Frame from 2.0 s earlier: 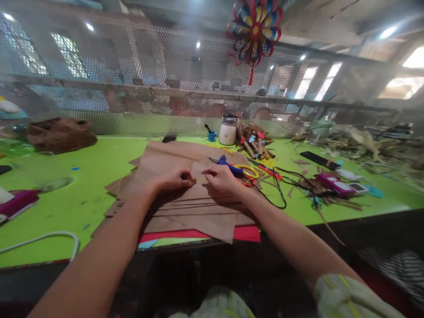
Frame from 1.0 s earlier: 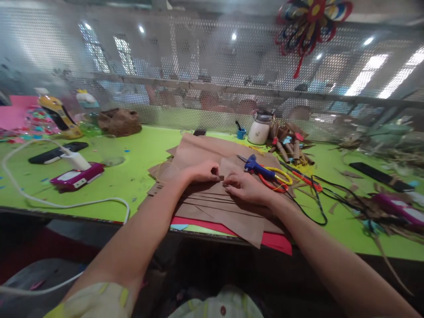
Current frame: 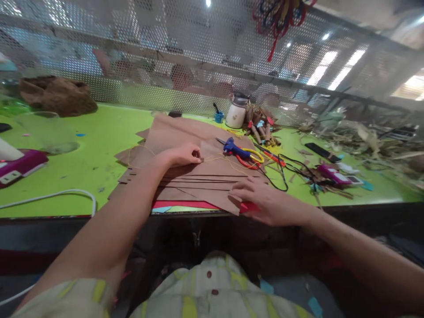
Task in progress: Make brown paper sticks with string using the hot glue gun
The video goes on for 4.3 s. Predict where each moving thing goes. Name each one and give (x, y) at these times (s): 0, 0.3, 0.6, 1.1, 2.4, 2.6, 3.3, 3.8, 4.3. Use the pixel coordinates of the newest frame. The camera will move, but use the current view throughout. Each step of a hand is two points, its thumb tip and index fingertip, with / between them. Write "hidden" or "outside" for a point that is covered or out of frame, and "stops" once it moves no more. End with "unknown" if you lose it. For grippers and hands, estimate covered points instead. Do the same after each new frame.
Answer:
folded dark brown paper strips: (198, 159) (199, 158) (198, 157) hidden hidden hidden hidden (197, 178) (188, 164)
stack of brown paper sheets: (195, 184) (198, 182) (204, 170) (214, 165) (215, 169) (215, 169) (212, 150) (211, 183) (189, 184)
red paper sheet: (192, 204) (192, 204) (192, 204) (192, 204) (192, 204) (205, 203) (223, 165) (196, 204) (181, 212)
left hand: (200, 162)/(199, 160) (203, 163)/(199, 158) (203, 162)/(200, 153) (202, 183)/(206, 164) unknown
right hand: (244, 208)/(230, 199) (237, 197)/(232, 200) (238, 163)/(240, 172) (231, 145)/(238, 155) (254, 201)/(244, 198) (251, 192)/(242, 189) (253, 158)/(244, 160) (245, 206)/(240, 194) (256, 188)/(254, 194)

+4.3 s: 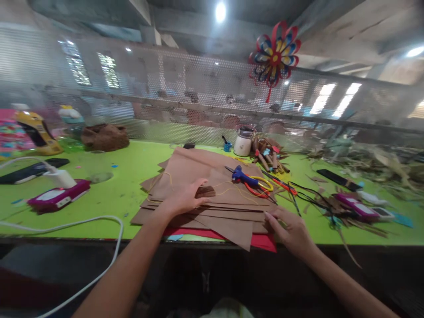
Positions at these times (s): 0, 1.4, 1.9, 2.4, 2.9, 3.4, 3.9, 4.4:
folded dark brown paper strips: (205, 191) hidden (73, 137) (115, 171) (136, 188) (128, 181) stops
left hand: (211, 201)/(210, 184) (216, 206)/(222, 202) (73, 145)/(72, 142) unknown
right hand: (271, 217)/(270, 225) (221, 191)/(219, 194) (225, 191)/(224, 197) (218, 210)/(215, 194) (218, 210)/(216, 195) (218, 210)/(215, 198) (218, 209)/(216, 202) (248, 212)/(244, 209)

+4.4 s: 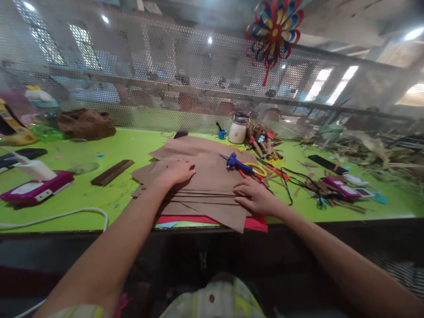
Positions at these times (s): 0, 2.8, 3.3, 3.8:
large brown paper sheet: (202, 166) (201, 155) (201, 172) (200, 186)
blue hot glue gun: (237, 163) (251, 155) (256, 152) (254, 149)
left hand: (196, 171)/(194, 168) (192, 176)/(197, 182) unknown
right hand: (239, 198)/(235, 195) (261, 165)/(260, 162) (266, 164)/(261, 155) (245, 157)/(241, 165)

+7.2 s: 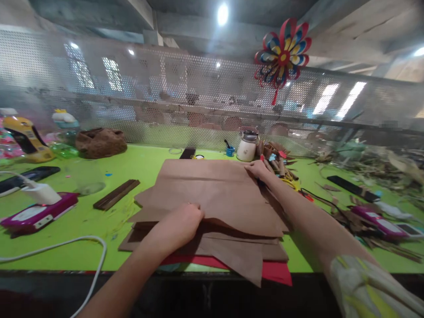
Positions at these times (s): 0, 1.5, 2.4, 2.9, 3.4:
large brown paper sheet: (209, 193) (289, 195) (227, 205) (221, 231) (230, 215)
left hand: (195, 217)/(200, 226) (315, 139)/(336, 110) (133, 253)/(160, 221) (135, 256)/(157, 251) (161, 239)/(161, 219)
right hand: (247, 164)/(245, 163) (334, 305)/(323, 283) (343, 284)/(332, 278) (316, 278)/(294, 250) (308, 237)/(301, 239)

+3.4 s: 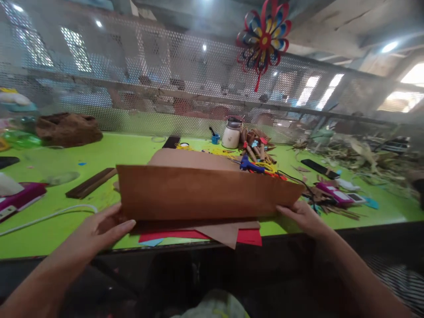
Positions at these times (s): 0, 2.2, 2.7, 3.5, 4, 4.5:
large brown paper sheet: (209, 194) (201, 231) (188, 218) (201, 173) (195, 144) (205, 162)
right hand: (275, 208)/(270, 210) (277, 213)/(277, 216) (242, 176)/(251, 178) (246, 147)/(254, 148) (247, 106)/(243, 110) (252, 146)/(248, 135)

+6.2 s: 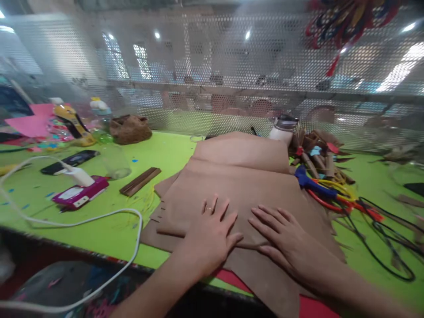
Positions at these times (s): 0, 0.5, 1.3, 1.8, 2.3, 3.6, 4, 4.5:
left hand: (242, 235)/(240, 214) (237, 247)/(239, 220) (238, 249)/(241, 226) (261, 277)/(260, 239) (273, 302)/(272, 255) (262, 279)/(269, 249) (260, 276)/(268, 248) (266, 284)/(268, 248)
right hand: (261, 249)/(248, 221) (266, 256)/(252, 229) (294, 288)/(279, 242) (293, 286)/(279, 245) (297, 292)/(284, 256) (301, 283)/(285, 250) (285, 310)/(269, 253) (308, 315)/(297, 260)

